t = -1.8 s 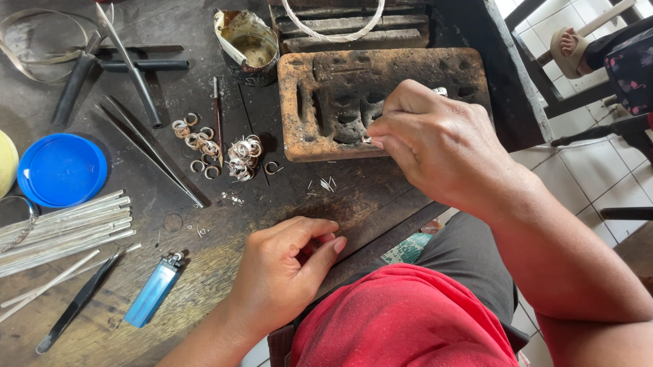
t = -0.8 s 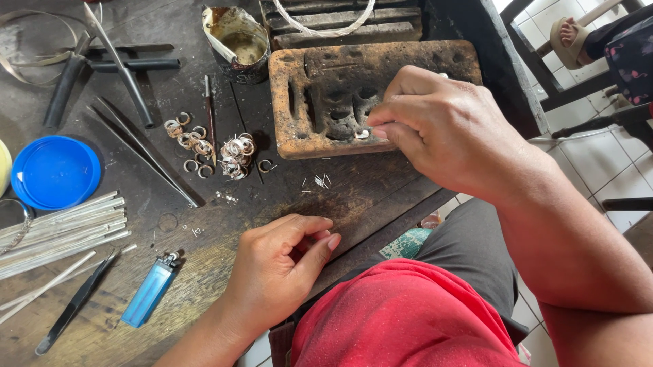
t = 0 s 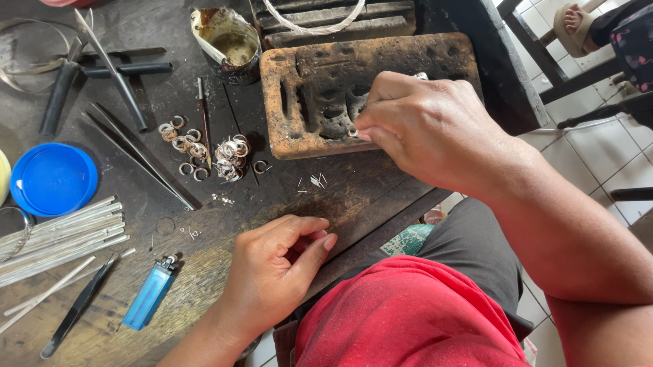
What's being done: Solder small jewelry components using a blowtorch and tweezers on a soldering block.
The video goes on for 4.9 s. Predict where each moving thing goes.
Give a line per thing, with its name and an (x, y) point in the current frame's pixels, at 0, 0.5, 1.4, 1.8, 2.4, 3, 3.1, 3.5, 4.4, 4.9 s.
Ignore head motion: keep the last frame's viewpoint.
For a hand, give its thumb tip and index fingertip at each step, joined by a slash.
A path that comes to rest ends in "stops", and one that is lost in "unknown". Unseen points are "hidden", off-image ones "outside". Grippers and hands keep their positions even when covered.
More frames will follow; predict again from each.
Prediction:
small silver ring: (187, 169) (187, 169) (187, 169) (187, 169) (187, 169) (186, 172) (186, 172) (337, 211) (330, 225) (330, 226)
left hand: (330, 239)/(329, 229) (331, 239)/(329, 228) (321, 219)/(288, 264) (254, 222)/(263, 263) (147, 181)/(148, 193) (181, 166)/(184, 169) (177, 169)/(180, 174) (333, 219)/(331, 214) (323, 226)/(329, 228) (323, 226)/(328, 230)
right hand: (367, 132)/(362, 131) (384, 128)/(375, 128) (358, 217)/(357, 209) (365, 221)/(363, 212) (360, 226)/(356, 223) (361, 225)/(357, 222) (360, 226)/(356, 223) (358, 219)/(352, 215) (360, 130)/(355, 124) (361, 127)/(358, 135)

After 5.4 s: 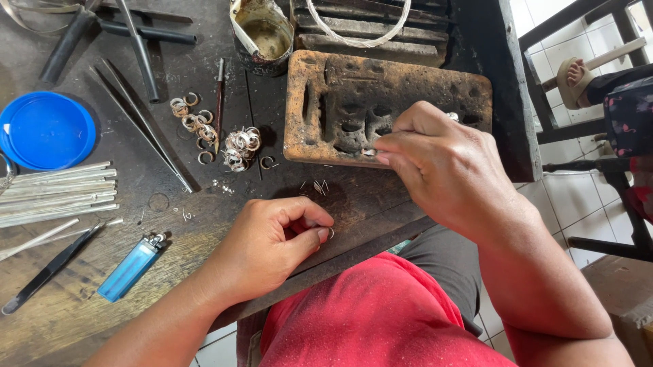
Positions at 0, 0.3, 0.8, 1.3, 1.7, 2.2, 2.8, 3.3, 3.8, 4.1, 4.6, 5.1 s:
small silver ring: (330, 233) (328, 220) (339, 227) (343, 218) (344, 219) (345, 220) (362, 213) (421, 154) (397, 154) (397, 154) (400, 153) (424, 155)
left hand: (324, 234)/(329, 236) (324, 223)/(328, 214) (332, 225)/(341, 221) (339, 223)/(342, 217) (340, 227)/(342, 219) (343, 229)/(345, 222) (346, 229)/(348, 217) (353, 243)/(348, 237) stops
right hand: (384, 151)/(377, 149) (374, 210)/(375, 205) (353, 226)/(345, 224) (362, 215)/(358, 209) (358, 220)/(353, 212) (358, 218)/(351, 213) (375, 215)/(373, 209) (432, 155)/(426, 153) (411, 151)/(405, 153) (410, 151)/(404, 152) (423, 151)/(411, 146) (441, 150)/(432, 151)

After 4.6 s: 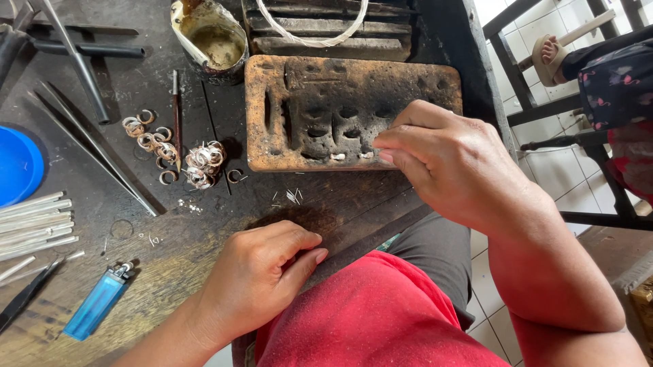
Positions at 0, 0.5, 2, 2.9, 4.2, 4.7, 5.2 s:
small silver ring: (366, 155) (391, 155) stops
small silver ring: (167, 177) (167, 177) (167, 177) (167, 177) (308, 246) (312, 235) (315, 234)
left hand: (326, 252)/(320, 246) (326, 252)/(321, 246) (328, 251)/(323, 244) (305, 247)/(308, 249) (305, 246)/(306, 224) (312, 238)/(316, 230) (313, 241)/(317, 230)
right hand: (389, 151)/(377, 147) (407, 148)/(399, 150) (409, 152)/(400, 157) (317, 230)/(314, 230) (322, 227)/(317, 225) (316, 242)/(317, 233) (323, 235)/(322, 228)

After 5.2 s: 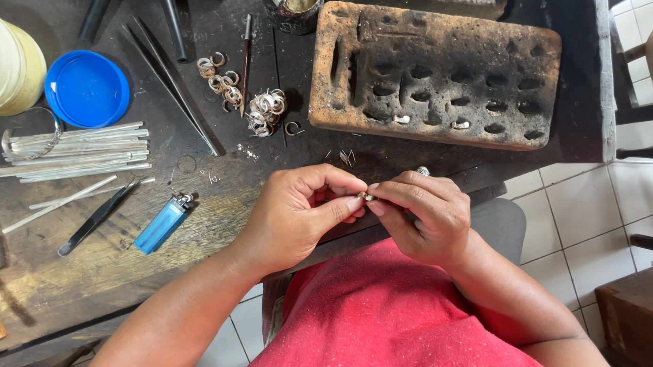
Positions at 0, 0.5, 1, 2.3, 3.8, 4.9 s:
small silver ring: (365, 197) (365, 197) (365, 196) (368, 198) (505, 131) (501, 130)
left hand: (361, 204)/(367, 194) (361, 206)/(370, 194) (360, 202)/(366, 191) (368, 208)/(366, 205) (377, 231)/(377, 212) (380, 232)/(381, 212)
right hand: (373, 199)/(373, 191) (372, 201)/(373, 193) (373, 198)/(372, 191) (375, 196)/(369, 192) (524, 127)/(517, 130) (517, 131)/(509, 130)

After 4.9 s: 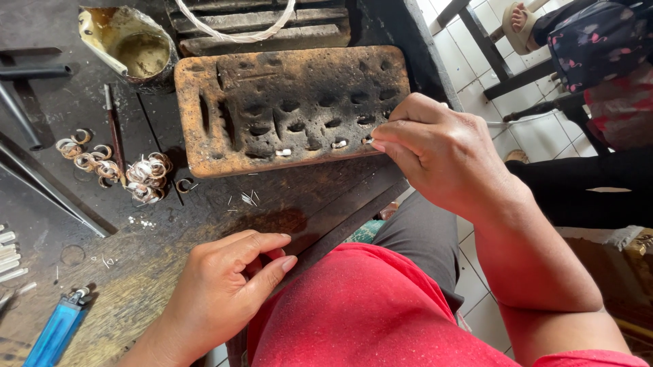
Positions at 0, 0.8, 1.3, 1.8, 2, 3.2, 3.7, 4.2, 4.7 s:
left hand: (292, 263)/(290, 242) (293, 263)/(291, 242) (293, 262)/(291, 242) (293, 262)/(291, 242) (294, 262)/(292, 242) (293, 262)/(291, 241) (293, 262)/(291, 241) (295, 261)/(294, 242) (44, 199)/(47, 223)
right hand: (382, 138)/(376, 139) (389, 131)/(376, 139) (394, 130)/(379, 139) (397, 132)/(384, 132) (389, 135)/(381, 134) (384, 136)/(378, 137) (388, 135)/(380, 133) (354, 181)/(357, 181) (270, 233)/(275, 235)

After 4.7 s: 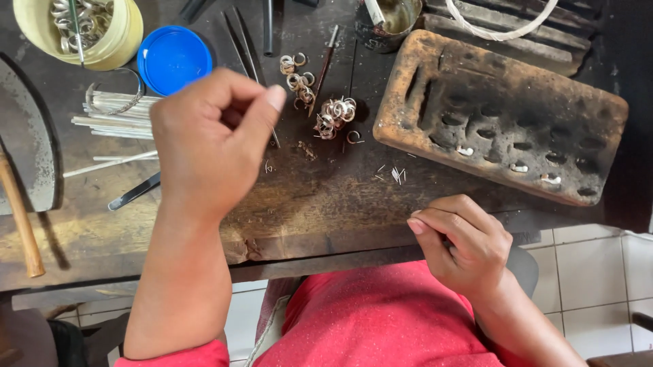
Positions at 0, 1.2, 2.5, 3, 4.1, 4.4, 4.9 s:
small silver ring: (301, 104) (389, 216) (416, 212) (415, 215) stops
left hand: (286, 99)/(278, 119) (381, 209)/(384, 216) (413, 222)/(415, 214) (414, 225)/(414, 219) (417, 233)/(419, 225) stops

